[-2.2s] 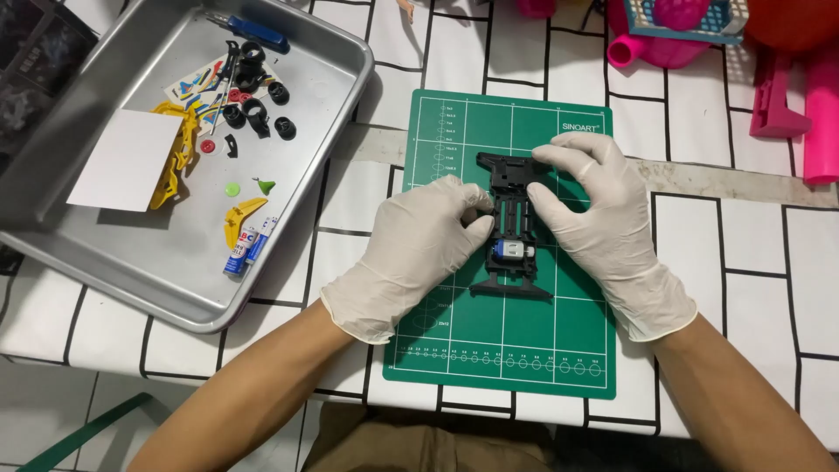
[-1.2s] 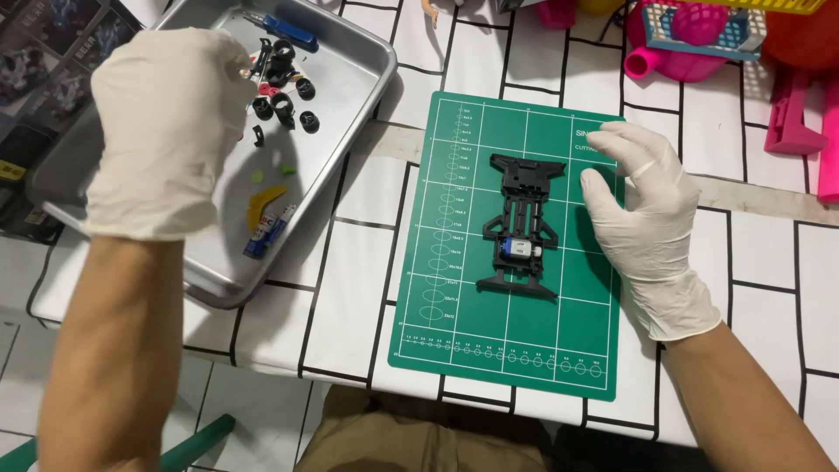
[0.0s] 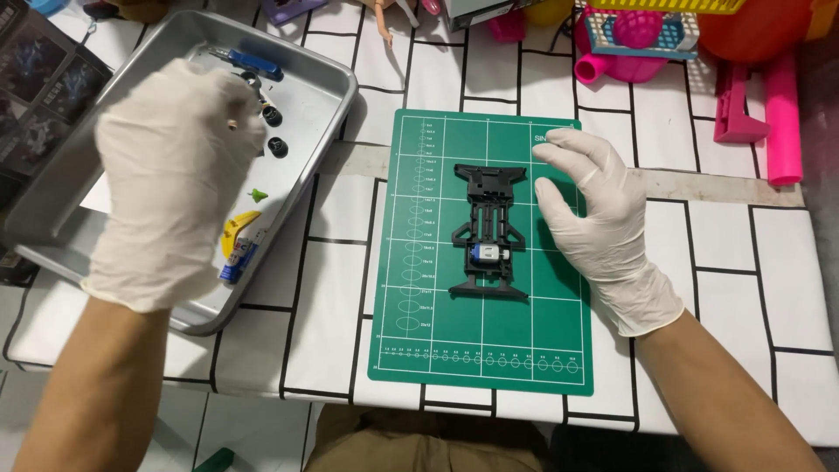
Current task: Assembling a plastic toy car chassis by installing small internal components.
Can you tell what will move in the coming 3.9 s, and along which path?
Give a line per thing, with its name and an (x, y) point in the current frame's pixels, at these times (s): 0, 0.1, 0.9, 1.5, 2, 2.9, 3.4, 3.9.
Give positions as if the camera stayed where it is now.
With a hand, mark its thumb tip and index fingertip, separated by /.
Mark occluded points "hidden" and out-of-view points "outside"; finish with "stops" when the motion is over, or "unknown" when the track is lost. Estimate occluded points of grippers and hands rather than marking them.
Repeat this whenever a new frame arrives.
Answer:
small black toy wheel: (278, 147) (277, 146) (273, 141) (269, 137) (493, 187) (488, 211) stops
short metal pin: hidden hidden (498, 197) (501, 185) (511, 180) (493, 210) stops
left hand: (250, 103)/(249, 113) (311, 140)/(324, 153) (366, 142)/(367, 131) (268, 145)/(278, 138) (499, 203)/(505, 166) (488, 215)/(489, 179) stops
right hand: (547, 175)/(540, 151) (537, 183)/(535, 155) (527, 191)/(510, 184) (529, 186)/(517, 183) (530, 188)/(521, 178) (516, 206)/(500, 209) (518, 206)/(503, 211) (509, 204)/(499, 209)

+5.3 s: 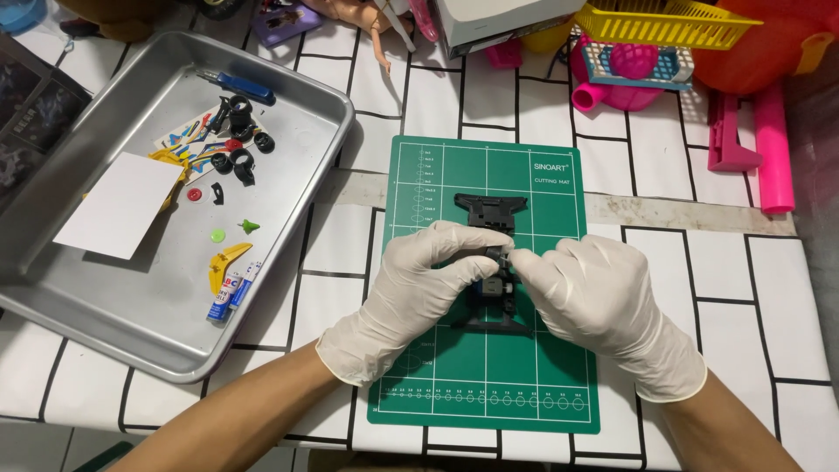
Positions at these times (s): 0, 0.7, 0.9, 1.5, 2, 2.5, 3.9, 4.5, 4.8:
left hand: (500, 262)/(502, 234) (500, 258)/(506, 229) (499, 258)/(501, 227) (500, 254)/(509, 226) (502, 258)/(505, 224) (498, 262)/(501, 231) (504, 267)/(504, 231) (507, 275)/(507, 242) (509, 282)/(508, 253)
right hand: (539, 251)/(513, 249) (524, 260)/(503, 254) (526, 254)/(507, 247) (527, 263)/(508, 261) (524, 255)/(510, 250) (518, 262)/(500, 256) (524, 254)/(505, 251) (509, 267)/(495, 265) (530, 262)/(506, 257)

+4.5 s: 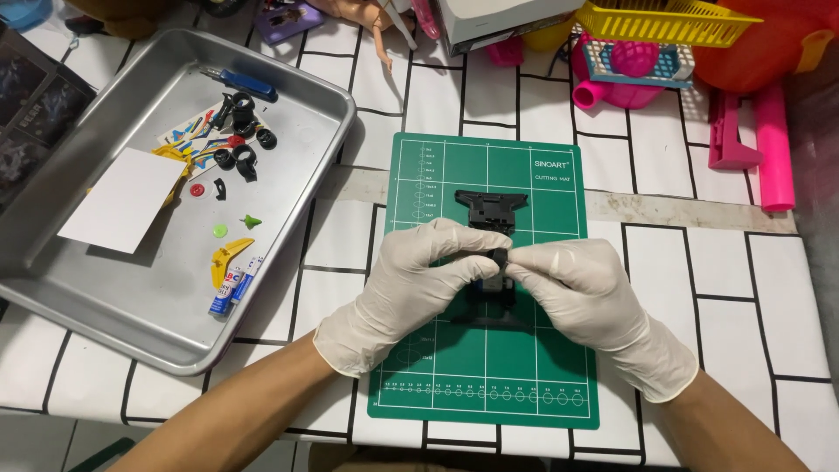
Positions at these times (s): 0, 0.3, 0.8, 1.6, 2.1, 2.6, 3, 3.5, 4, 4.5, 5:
small black toy wheel: (499, 258) (502, 265) (500, 261) (523, 236) (524, 239) (517, 237) (527, 244) (515, 250) (513, 254) stops
thin metal axle: hidden hidden hidden hidden (293, 118) (500, 220) (519, 237) hidden hidden hidden hidden
left hand: (507, 269)/(507, 236) (509, 276)/(508, 248) (508, 270)/(513, 242) (248, 109)/(254, 111) (305, 117)/(315, 127) (495, 223)/(516, 189) (509, 242)/(515, 207) (518, 261)/(522, 221) (517, 264)/(520, 228) (518, 266)/(519, 228) (518, 270)/(520, 235)
right hand: (509, 262)/(495, 260) (530, 257)/(506, 251) (506, 261)/(493, 268) (529, 238)/(534, 237) (530, 237)/(532, 232) (523, 241)/(517, 226) (531, 241)/(521, 237) (523, 247)/(516, 247) (522, 251)/(516, 253) stops

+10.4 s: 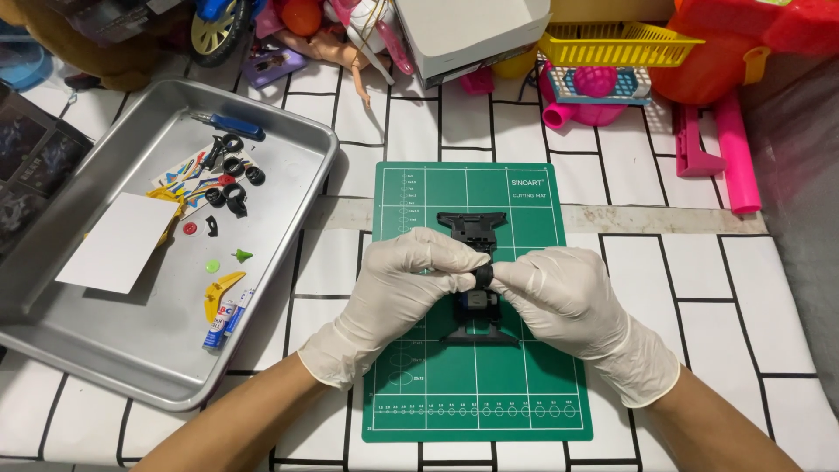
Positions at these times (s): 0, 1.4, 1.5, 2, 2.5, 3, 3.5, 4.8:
small black toy wheel: (484, 275) (482, 279) (482, 279) (482, 279) (480, 277) (486, 267) (486, 268) (540, 227)
left hand: (484, 279)/(478, 254) (484, 283)/(475, 263) (487, 283)/(478, 263) (484, 283)/(475, 265) (482, 282)/(476, 264) (495, 274)/(496, 242) (484, 269)/(483, 238) (475, 256)/(477, 243)
right hand: (494, 270)/(483, 273) (492, 273)/(480, 276) (491, 274)/(481, 275) (485, 274)/(479, 280) (486, 272)/(479, 277) (503, 274)/(495, 275) (495, 265)/(489, 269) (574, 213)/(546, 213)

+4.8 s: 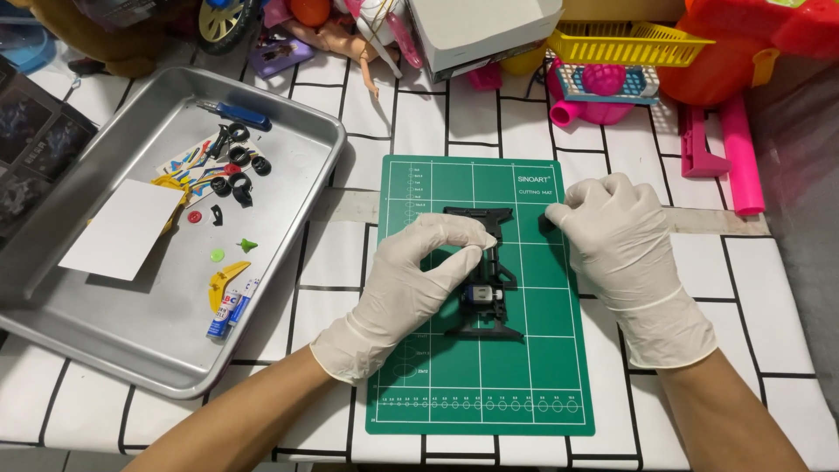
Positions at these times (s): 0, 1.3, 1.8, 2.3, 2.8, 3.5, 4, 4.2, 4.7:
long black plastic bracket: (219, 140) hidden hidden hidden (274, 154) stops
small metal pin: hidden hidden hidden hidden hidden (526, 259) (505, 244) (502, 261) (507, 247)
left hand: (485, 250)/(488, 237) (313, 170)/(315, 150) (212, 141)/(195, 120) (220, 146)/(206, 129) (256, 149)/(280, 152) (525, 269)/(513, 274) (259, 163)/(262, 143) (272, 176)/(263, 159) (261, 176)/(263, 164)
right hand: (581, 211)/(554, 210) (560, 218)/(551, 189) (559, 225)/(540, 210) (566, 222)/(547, 212) (558, 228)/(536, 216) (520, 254)/(519, 242) (525, 247)/(510, 233) (524, 249)/(505, 250) (536, 240)/(510, 237)

